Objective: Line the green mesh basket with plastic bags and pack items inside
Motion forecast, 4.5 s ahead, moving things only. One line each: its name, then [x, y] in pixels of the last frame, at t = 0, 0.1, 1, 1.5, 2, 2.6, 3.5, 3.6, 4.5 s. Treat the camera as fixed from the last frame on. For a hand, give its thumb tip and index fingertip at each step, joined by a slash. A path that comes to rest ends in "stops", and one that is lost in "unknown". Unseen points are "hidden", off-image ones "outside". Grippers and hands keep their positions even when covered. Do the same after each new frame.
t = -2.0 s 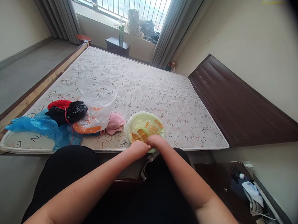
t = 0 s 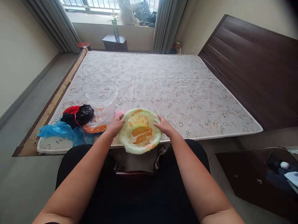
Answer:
green mesh basket: [140, 131] [140, 130] [141, 132] [140, 130] [140, 131] [142, 126] [144, 127] stops
left hand: [126, 122]/[130, 116] [126, 122]/[129, 116] [129, 124]/[132, 123] [128, 120]/[124, 112] unknown

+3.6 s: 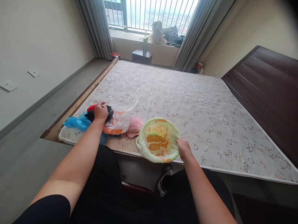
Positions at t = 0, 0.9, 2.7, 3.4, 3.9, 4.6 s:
green mesh basket: [159, 140] [158, 140] [153, 139] [154, 137] [152, 135] [156, 145]
white plastic bag with orange print: [158, 141] [157, 140] [154, 144] [155, 137] [153, 135] [156, 147]
red cloth: [92, 108] [97, 110] [154, 129] [154, 141] stops
left hand: [106, 105]/[106, 102] [103, 115]/[97, 111] [153, 130]/[150, 128] [145, 130]/[144, 121] [135, 130]/[141, 119] [140, 133]/[149, 123]
right hand: [175, 141]/[174, 136] [171, 137]/[172, 133] [169, 137]/[169, 132] unknown

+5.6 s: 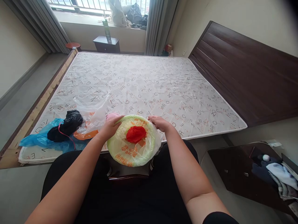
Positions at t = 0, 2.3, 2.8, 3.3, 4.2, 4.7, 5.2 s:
green mesh basket: [132, 141] [136, 132] [135, 130] [137, 126] [135, 119] stops
white plastic bag with orange print: [134, 142] [137, 128] [135, 127] [136, 124] [135, 120] [137, 116] [136, 116]
left hand: [122, 122]/[124, 117] [119, 118]/[119, 119] [115, 116]/[117, 117] [107, 113]/[105, 114] [117, 119]/[117, 122] [117, 120]/[116, 122] [122, 120]/[121, 122]
right hand: [145, 119]/[147, 122] [151, 114]/[151, 112] [151, 114]/[152, 112] [153, 113]/[154, 112] [154, 113]/[154, 115] [156, 113]/[157, 113] [154, 114]/[157, 111]

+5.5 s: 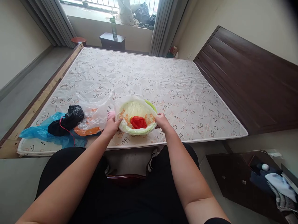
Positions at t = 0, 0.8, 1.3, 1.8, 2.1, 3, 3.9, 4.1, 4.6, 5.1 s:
white plastic bag with orange print: [137, 116] [136, 115] [136, 115] [139, 122] [137, 121] [137, 115] [140, 115] [137, 113] [137, 119] [142, 123]
red cloth: [138, 123] [138, 123] [138, 123] [138, 123] [138, 123] hidden [143, 119] [143, 115] [136, 122] [137, 121]
left hand: [124, 118]/[122, 116] [121, 118]/[123, 119] [129, 125]/[126, 121] [124, 126]/[123, 121] [114, 116]/[111, 112] [92, 102]/[92, 106] unknown
right hand: [152, 118]/[157, 114] [152, 115]/[160, 111] [155, 115]/[158, 107] [156, 111]/[159, 108] [157, 115]/[157, 113] [175, 106]/[170, 110] [182, 102]/[176, 104] [182, 101]/[175, 104] [143, 114]/[138, 104] [142, 120]/[143, 123]

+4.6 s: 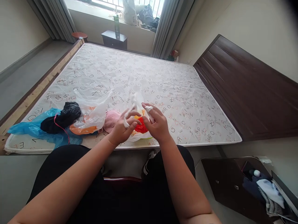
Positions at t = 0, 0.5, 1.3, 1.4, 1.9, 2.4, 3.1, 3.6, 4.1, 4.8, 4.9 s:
white plastic bag with orange print: [138, 121] [143, 125] [146, 126] [142, 125] [136, 124] [135, 126] [142, 132] [143, 130] [141, 136] [142, 132] [142, 130]
left hand: [137, 124]/[141, 125] [145, 134]/[142, 130] [140, 120]/[138, 123] [131, 112]/[133, 117] [120, 106]/[121, 111] [125, 110]/[126, 115] [143, 124]/[141, 116] [144, 126]/[144, 122] [145, 135]/[144, 128] [143, 129]/[141, 130] [142, 126]/[140, 127]
right hand: [144, 117]/[140, 106] [144, 123]/[144, 126] [157, 111]/[155, 105] [147, 121]/[148, 109] [140, 126]/[140, 121] [134, 128]/[134, 130] [145, 114]/[146, 111] [157, 109]/[154, 108] [132, 123]/[136, 129] [147, 121]/[144, 120] [148, 119]/[147, 119]

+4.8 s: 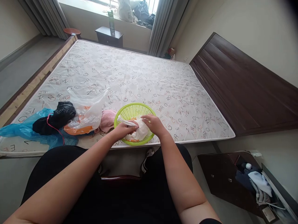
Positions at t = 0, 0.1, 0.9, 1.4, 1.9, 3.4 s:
white plastic bag with orange print: [138, 131] [138, 129] [132, 126] [135, 131] [137, 131] [137, 128]
left hand: [139, 127]/[138, 128] [138, 125]/[137, 126] [135, 119]/[134, 120] [136, 126]/[139, 125] [134, 125]/[137, 123] [120, 119]/[117, 125]
right hand: [143, 120]/[140, 119] [144, 117]/[143, 118] [132, 123]/[133, 124] [134, 124]/[132, 120] [138, 120]/[135, 118] [138, 127]/[139, 119]

